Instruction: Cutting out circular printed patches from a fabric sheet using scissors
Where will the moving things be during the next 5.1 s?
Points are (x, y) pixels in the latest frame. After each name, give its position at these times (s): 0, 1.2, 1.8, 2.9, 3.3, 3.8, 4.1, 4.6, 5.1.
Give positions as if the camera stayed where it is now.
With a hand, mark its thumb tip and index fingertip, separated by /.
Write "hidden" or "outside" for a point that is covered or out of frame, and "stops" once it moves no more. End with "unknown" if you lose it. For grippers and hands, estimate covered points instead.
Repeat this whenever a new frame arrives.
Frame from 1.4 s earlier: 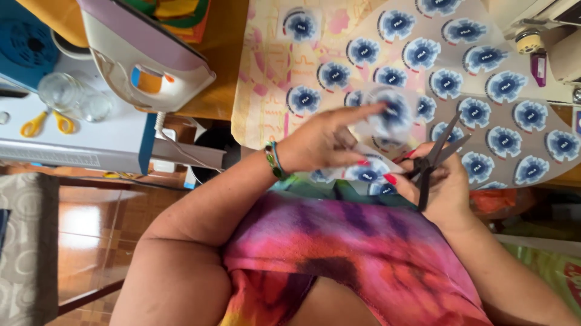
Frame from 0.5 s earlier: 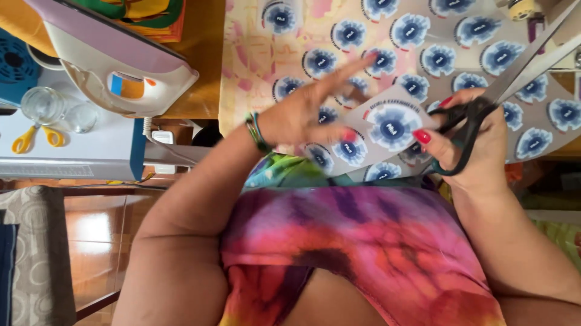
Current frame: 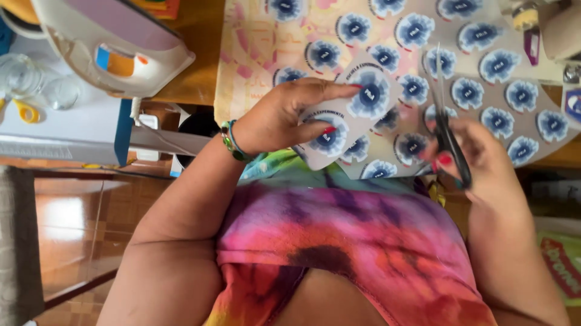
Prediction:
black-handled scissors: (443, 127) (386, 155) (383, 156) (418, 128) (416, 141) (443, 125) (468, 107) (414, 164) (381, 161)
cut blue logo patch: (369, 93) (365, 104) (372, 112) (393, 99) (302, 1) (285, 9) stops
cut blue logo patch: (327, 136) (328, 144) (332, 150) (354, 159) (352, 166) (370, 146) (386, 136) (351, 100) (367, 113)
cut blue logo patch: hidden hidden hidden hidden (325, 180) (339, 161) (352, 166) (310, 138) (324, 147)
left hand: (332, 124)/(355, 91) (335, 142)/(360, 99) (339, 151)/(365, 105) (358, 157)/(379, 89) (284, 6)/outside (324, 57)/(327, 27) (357, 166)/(378, 121) (319, 124)/(338, 85) (336, 135)/(359, 93)
right hand: (434, 165)/(439, 128) (397, 187)/(392, 155) (397, 190)/(391, 160) (380, 159)/(410, 122) (382, 167)/(402, 143) (403, 152)/(428, 129) (415, 130)/(442, 118) (413, 196)/(413, 158) (387, 198)/(385, 162)

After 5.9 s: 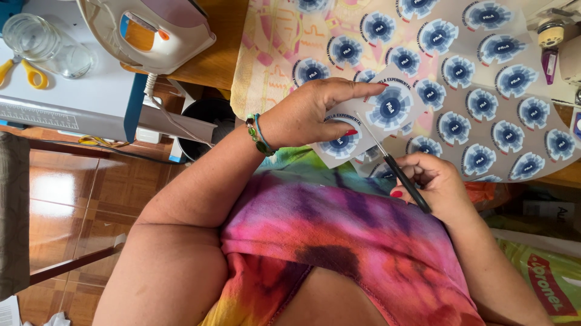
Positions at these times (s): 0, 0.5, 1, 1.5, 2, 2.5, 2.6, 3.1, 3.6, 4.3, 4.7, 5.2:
black-handled scissors: (389, 159) (388, 161) (408, 171) (426, 148) (453, 142) (454, 146) (454, 148) (434, 156) (442, 152) (437, 153) (483, 111) (413, 119)
cut blue logo patch: (389, 107) (397, 123) (388, 101) (384, 54) outside hidden hidden hidden hidden hidden hidden hidden
cut blue logo patch: (340, 140) (347, 155) (340, 144) (378, 161) (401, 152) outside outside hidden hidden hidden hidden hidden
stack of cut logo patches: (310, 5) (310, 5) (310, 5) (310, 5) (310, 5) (310, 5) (310, 5) outside outside outside (407, 92) (405, 118)
left hand: (352, 130)/(381, 86) (360, 143)/(393, 96) (355, 135)/(381, 73) (359, 76)/(358, 48) (310, 67)/(357, 29) outside outside (320, 18)/outside (310, 10)/outside outside (383, 100)/(386, 87) (406, 129)/(403, 118)
right hand: (393, 193)/(395, 163) (390, 196)/(392, 164) (398, 199)/(404, 160) (404, 170)/(429, 143) (423, 164)/(452, 143) (425, 170)/(452, 149) (427, 176)/(454, 151) (415, 181)/(439, 156) (421, 178)/(440, 155) (418, 182)/(439, 157) (443, 134)/(489, 109) (405, 151)/(429, 118)

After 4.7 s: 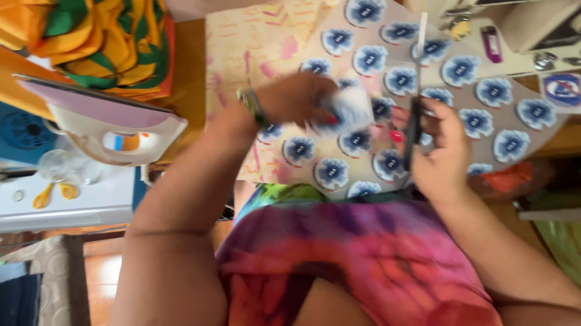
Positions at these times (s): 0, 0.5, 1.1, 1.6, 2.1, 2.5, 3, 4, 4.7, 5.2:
black-handled scissors: (416, 104) (364, 129) (396, 115) (363, 138) (372, 136) (425, 132) (428, 137) (475, 52) (466, 65) (466, 2)
large translucent sheet of blue logos: (399, 100) (399, 100) (399, 100) (399, 100) (399, 100) (399, 100) (399, 100) (399, 100) (371, 108) (360, 72)
stack of cut logo patches: (345, 109) (351, 131) (357, 144) (349, 179) (348, 166) (254, 46) (239, 50) (239, 50) (239, 50) hidden
left hand: (332, 121)/(333, 109) (359, 140)/(357, 130) (347, 153)/(351, 150) (352, 181)/(373, 169) (348, 165)/(350, 151) (299, 82)/(268, 57) (290, 105)/(251, 95) (266, 125)/(247, 105) (288, 145)/(296, 137) (243, 58)/(241, 50)
right hand: (390, 135)/(420, 101) (371, 159)/(374, 124) (378, 138)/(396, 114) (379, 167)/(377, 130) (381, 158)/(380, 126) (409, 155)/(432, 133) (409, 162)/(434, 136) (485, 68)/(488, 40) (484, 74)/(480, 53) (496, 27)/outside

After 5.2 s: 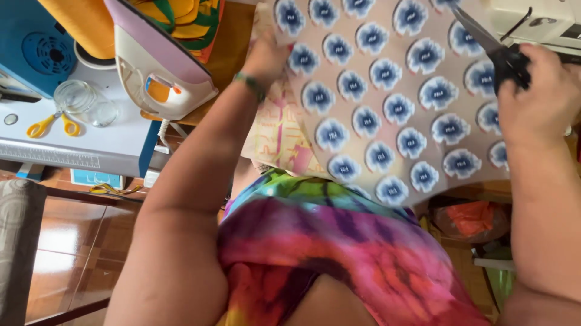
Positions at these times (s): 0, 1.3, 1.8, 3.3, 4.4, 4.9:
black-handled scissors: (499, 56) (448, 101) (430, 240) (390, 190) (366, 189) (363, 187)
large translucent sheet of blue logos: (395, 91) (386, 103) (386, 125) (381, 114) (377, 125) (377, 124)
left hand: (292, 49)/(292, 41) (306, 139)/(306, 141) (339, 153)/(356, 152) (340, 150)/(355, 156) (327, 169)/(328, 184) (328, 171)/(331, 183)
right hand: (517, 83)/(526, 48) (452, 98)/(469, 88) (439, 274)/(430, 242) (393, 217)/(395, 196) (373, 194)/(362, 208) (366, 198)/(360, 207)

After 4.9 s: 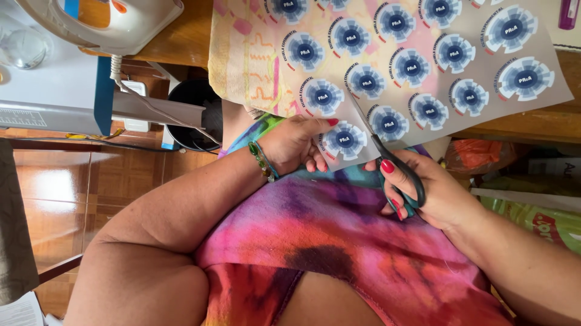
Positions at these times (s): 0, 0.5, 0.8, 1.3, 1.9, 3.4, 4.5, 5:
black-handled scissors: (379, 147) (372, 138) (370, 131) (365, 120) (354, 103) (339, 63) (324, 40) (321, 30)
large translucent sheet of blue logos: (409, 63) (407, 57) (407, 54) (396, 42) (393, 34) (388, 20) (377, 8) (376, 5)
left hand: (335, 126)/(337, 139) (335, 131)/(337, 142) (336, 134)/(339, 143) (337, 137)/(342, 142) (336, 139)/(342, 144) (336, 144)/(338, 161) (338, 150)/(333, 174) (339, 150)/(334, 174)
right hand: (382, 163)/(373, 170) (374, 149)/(365, 161) (373, 146)/(364, 155) (362, 134)/(358, 141) (351, 111)/(347, 119) (338, 72)/(341, 87) (320, 45)/(329, 71) (314, 35)/(329, 60)

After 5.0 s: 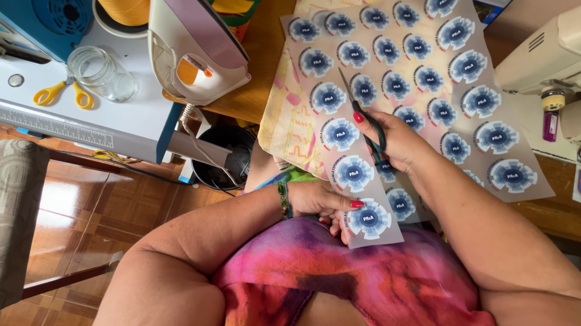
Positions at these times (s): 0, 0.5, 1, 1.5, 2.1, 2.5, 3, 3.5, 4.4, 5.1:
black-handled scissors: (358, 110) (356, 100) (355, 92) (355, 83) (371, 83) (364, 88) (363, 78) (361, 69) (359, 52) (358, 39)
large translucent sheet of blue logos: (404, 101) (406, 101) (406, 98) (406, 101) (420, 102) (416, 104) (413, 97) (413, 96) (416, 96) (420, 95)
left hand: (361, 207)/(353, 227) (365, 209)/(356, 231) (364, 210)/(354, 231) (363, 214)/(354, 232) (313, 26)/(304, 30) (323, 31)/(313, 19) (328, 30)/(326, 18) (330, 31)/(327, 20) (338, 35)/(332, 18) (346, 37)/(334, 20)
right hand: (352, 113)/(360, 132) (352, 104)/(360, 123) (349, 97)/(356, 113) (351, 86)/(355, 103) (371, 94)/(367, 97) (365, 100)/(363, 103) (361, 90)/(355, 88) (356, 81)/(359, 84) (353, 65)/(352, 66) (347, 44)/(354, 57)

